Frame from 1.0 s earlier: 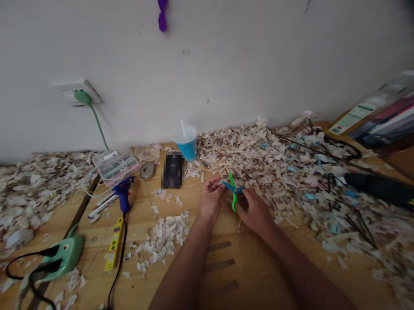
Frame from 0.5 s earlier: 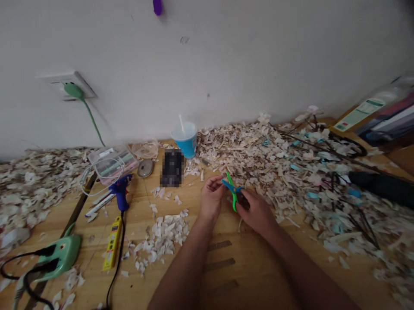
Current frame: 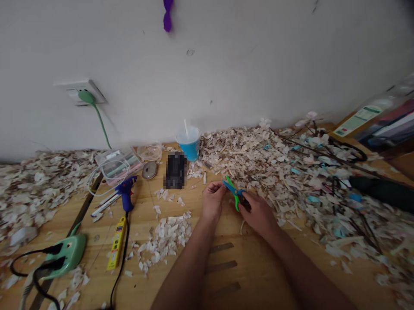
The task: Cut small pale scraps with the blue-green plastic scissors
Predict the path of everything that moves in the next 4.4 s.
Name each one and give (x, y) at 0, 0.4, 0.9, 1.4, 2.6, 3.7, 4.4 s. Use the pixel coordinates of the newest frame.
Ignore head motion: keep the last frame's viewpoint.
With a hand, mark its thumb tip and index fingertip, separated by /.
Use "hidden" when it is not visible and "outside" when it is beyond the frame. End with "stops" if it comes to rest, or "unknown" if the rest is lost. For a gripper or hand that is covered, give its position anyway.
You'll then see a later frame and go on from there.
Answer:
right hand: (239, 203)/(238, 199) (241, 203)/(238, 197) (242, 202)/(238, 196) (244, 202)/(240, 195) (247, 202)/(242, 196) (249, 200)/(244, 194) (246, 202)/(243, 196)

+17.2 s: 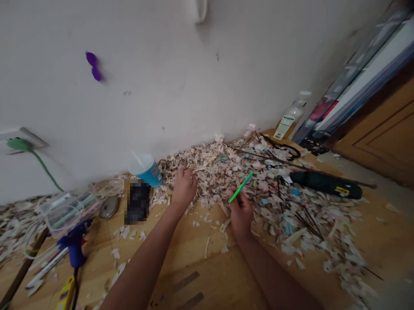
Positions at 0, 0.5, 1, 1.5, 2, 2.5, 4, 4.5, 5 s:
blue-green plastic scissors: (241, 188) (239, 184) (237, 189) (231, 187) (231, 186) (233, 185) (224, 192) (202, 206) (209, 206)
left hand: (195, 176)/(195, 169) (208, 155)/(208, 152) (197, 137)/(196, 134) (210, 151)/(209, 144) (197, 147)/(197, 139) (187, 142)/(188, 141) (186, 172)/(188, 173) (184, 219)/(187, 221) (176, 222)/(181, 211)
right hand: (230, 193)/(229, 190) (229, 190)/(226, 189) (228, 194)/(226, 190) (225, 193)/(222, 189) (225, 192)/(221, 189) (225, 191)/(221, 189) (215, 201)/(217, 192) (194, 214)/(198, 204) (210, 213)/(207, 203)

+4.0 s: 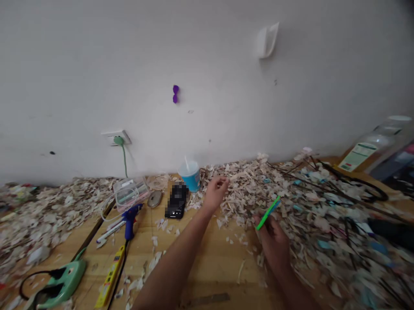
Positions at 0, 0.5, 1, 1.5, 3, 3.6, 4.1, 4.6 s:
blue-green plastic scissors: (268, 214) (241, 220) (248, 223) (248, 226) (231, 233) (227, 231) stops
long pale scrap strip: hidden (222, 226) (216, 220) (228, 234) (205, 224) stops
left hand: (228, 182)/(229, 183) (221, 227)/(223, 231) (212, 228)/(217, 219) (221, 231)/(224, 222) (205, 219)/(199, 213) (224, 232)/(222, 228) (225, 230)/(227, 229) (221, 232)/(218, 213)
right hand: (257, 219)/(258, 212) (232, 225)/(237, 217) (248, 231)/(246, 220) (244, 233)/(238, 215) (240, 243)/(240, 231) (236, 243)/(237, 234) (238, 243)/(238, 231) (235, 243)/(236, 233)

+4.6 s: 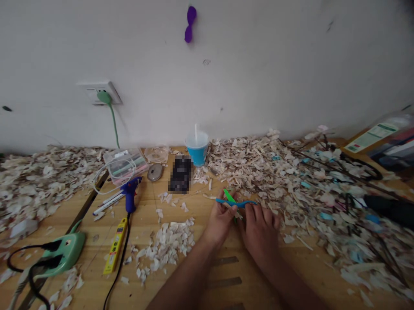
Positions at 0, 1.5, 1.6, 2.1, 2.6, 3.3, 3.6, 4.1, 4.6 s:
blue-green plastic scissors: (234, 204) (248, 208) (250, 209) (250, 206) (248, 205) (255, 205) (239, 206) (234, 207) (234, 205)
long pale scrap strip: (215, 199) (236, 208) (237, 206) (237, 209) (236, 209) (234, 206) (216, 198) (216, 195) (218, 195)
left hand: (236, 206)/(228, 187) (238, 211)/(235, 197) (240, 213)/(237, 199) (237, 206)/(231, 202) (244, 212)/(235, 204) (236, 206)/(234, 209) (224, 198)/(219, 199) stops

